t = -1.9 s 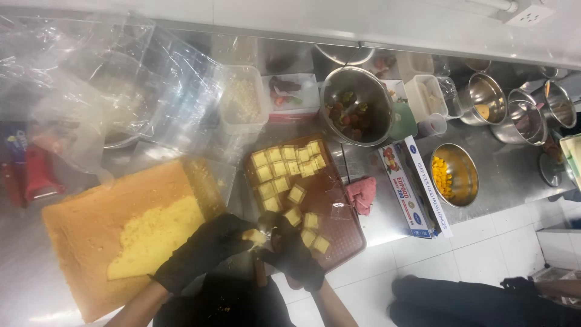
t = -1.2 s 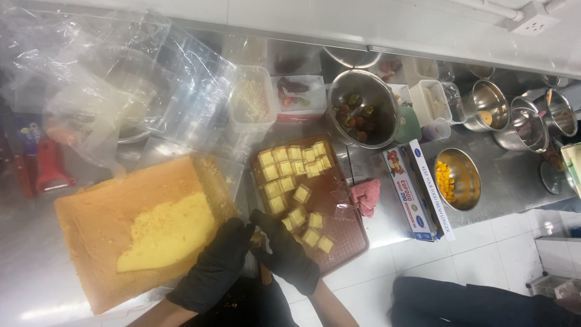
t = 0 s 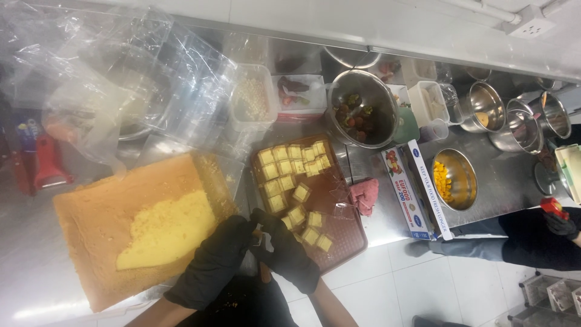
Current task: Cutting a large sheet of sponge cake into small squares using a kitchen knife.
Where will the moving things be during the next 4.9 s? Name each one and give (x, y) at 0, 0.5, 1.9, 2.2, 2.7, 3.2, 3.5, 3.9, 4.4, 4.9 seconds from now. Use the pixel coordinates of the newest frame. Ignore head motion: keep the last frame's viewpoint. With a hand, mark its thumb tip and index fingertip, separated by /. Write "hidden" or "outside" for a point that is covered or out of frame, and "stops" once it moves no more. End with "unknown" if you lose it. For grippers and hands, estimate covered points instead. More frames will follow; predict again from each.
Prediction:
small clear plastic cup with cake: (259, 237) (253, 239) (245, 227) (244, 221) (241, 220) (241, 223) (242, 226) (247, 227) (325, 197) (308, 202)
left hand: (248, 232)/(252, 234) (247, 232)/(246, 234) (247, 235)/(245, 215) (243, 226)/(241, 212) (241, 221)/(241, 211) (242, 220)/(244, 213) (247, 234)/(249, 221) (250, 235)/(248, 211) (231, 228)/(225, 201) (184, 218)/(166, 185)
right hand: (252, 246)/(258, 213) (249, 253)/(252, 219) (256, 229)/(256, 215) (249, 232)/(252, 209) (250, 228)/(250, 211) (252, 224)/(251, 217) (256, 231)/(256, 227) (257, 233)/(257, 226) (333, 198)/(330, 200) (313, 205)/(316, 197)

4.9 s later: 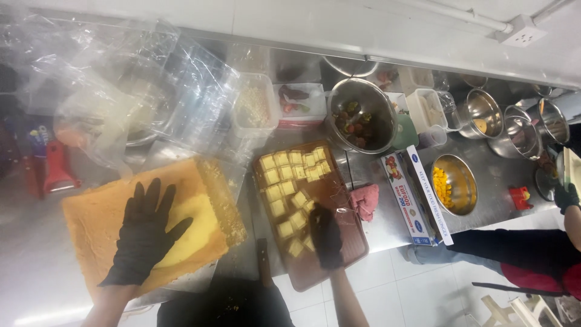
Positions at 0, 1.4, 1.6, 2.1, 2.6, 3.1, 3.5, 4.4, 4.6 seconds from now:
long kitchen knife with wooden handle: (261, 236) (223, 216) (220, 215) (224, 219) (221, 218) (216, 216) (218, 221) (226, 236) (229, 240)
left hand: (188, 220)/(171, 188) (201, 195)/(182, 160) stops
right hand: (315, 210)/(318, 202) (233, 246)/(232, 229) (229, 247)/(230, 229) (230, 247)/(233, 230) (235, 252)/(235, 241) (226, 251)/(226, 228) (230, 255)/(230, 232) (238, 272)/(223, 285) (234, 300)/(224, 307)

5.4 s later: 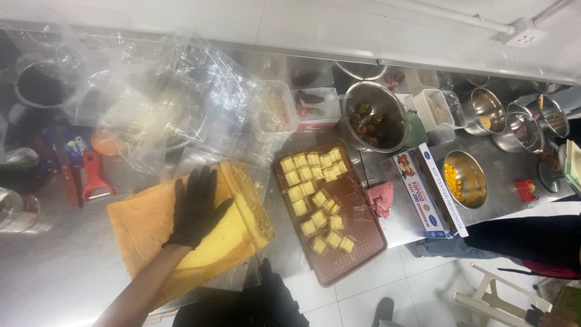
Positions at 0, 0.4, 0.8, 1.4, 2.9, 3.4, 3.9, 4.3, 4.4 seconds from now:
long kitchen knife with wooden handle: (252, 240) (252, 238) (249, 232) (246, 227) hidden hidden (281, 229) (280, 197) (280, 195)
left hand: (229, 201)/(212, 169) (229, 200)/(211, 167) (229, 197)/(212, 164) (227, 197)/(211, 165) (225, 197)/(210, 165) (242, 204)/(244, 204) (231, 203)/(245, 204) (243, 203)/(251, 203) (246, 203)/(253, 201)
right hand: (253, 297)/(266, 285) (259, 289)/(265, 273) unknown

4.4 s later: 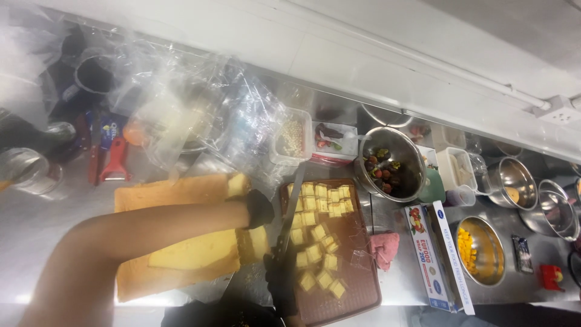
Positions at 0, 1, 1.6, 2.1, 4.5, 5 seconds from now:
long kitchen knife with wooden handle: (289, 220) (235, 230) (245, 251) (246, 249) hidden (237, 239)
strip of sponge cake: (250, 221) (174, 233) (181, 229) (182, 228) (189, 226) (186, 227)
left hand: (255, 220)/(261, 220) (211, 228)/(209, 210) (219, 221)/(209, 205) stops
right hand: (275, 253)/(279, 242) (265, 281)/(265, 264) (266, 300)/(259, 287) (273, 315)/(266, 309) unknown

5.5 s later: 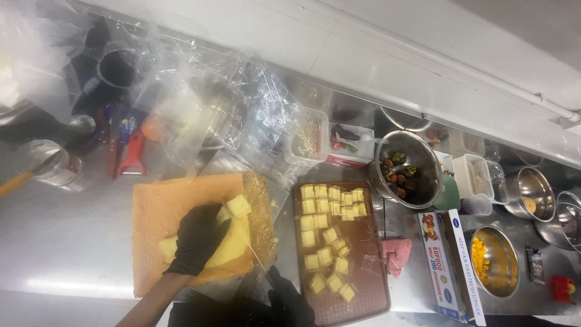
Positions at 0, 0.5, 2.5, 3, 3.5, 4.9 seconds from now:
long kitchen knife with wooden handle: hidden hidden hidden hidden (229, 248) (215, 259)
strip of sponge cake: (198, 230) (199, 236) (205, 225) (191, 232) (190, 238) (181, 242)
left hand: (227, 222)/(220, 207) (241, 216)/(230, 194) (220, 228)/(210, 203) (206, 232)/(197, 216) (209, 231)/(200, 216) (193, 247)/(184, 227)

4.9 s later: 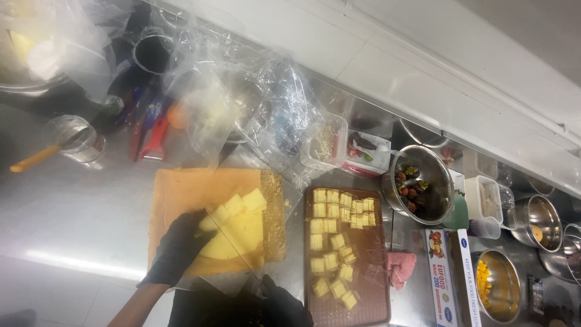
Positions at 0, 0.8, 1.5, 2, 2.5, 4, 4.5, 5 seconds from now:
long kitchen knife with wooden handle: (236, 248) (228, 248) hidden hidden (344, 264) stops
small clear plastic cup: (377, 275) (377, 275) (377, 275) (377, 275) (378, 286) (315, 294) stops
small square of sponge cake: hidden (221, 214) (221, 214) (221, 214) (231, 208) (306, 290) (299, 283) (302, 283)
left hand: (212, 233)/(205, 213) (213, 232)/(203, 217) (207, 226)/(200, 212) (224, 229)/(218, 210) (223, 216)/(228, 208) (310, 284)/(302, 291) (289, 278)/(286, 267) (296, 275)/(293, 271)
right hand: (277, 299)/(272, 280) (274, 314)/(271, 290) unknown

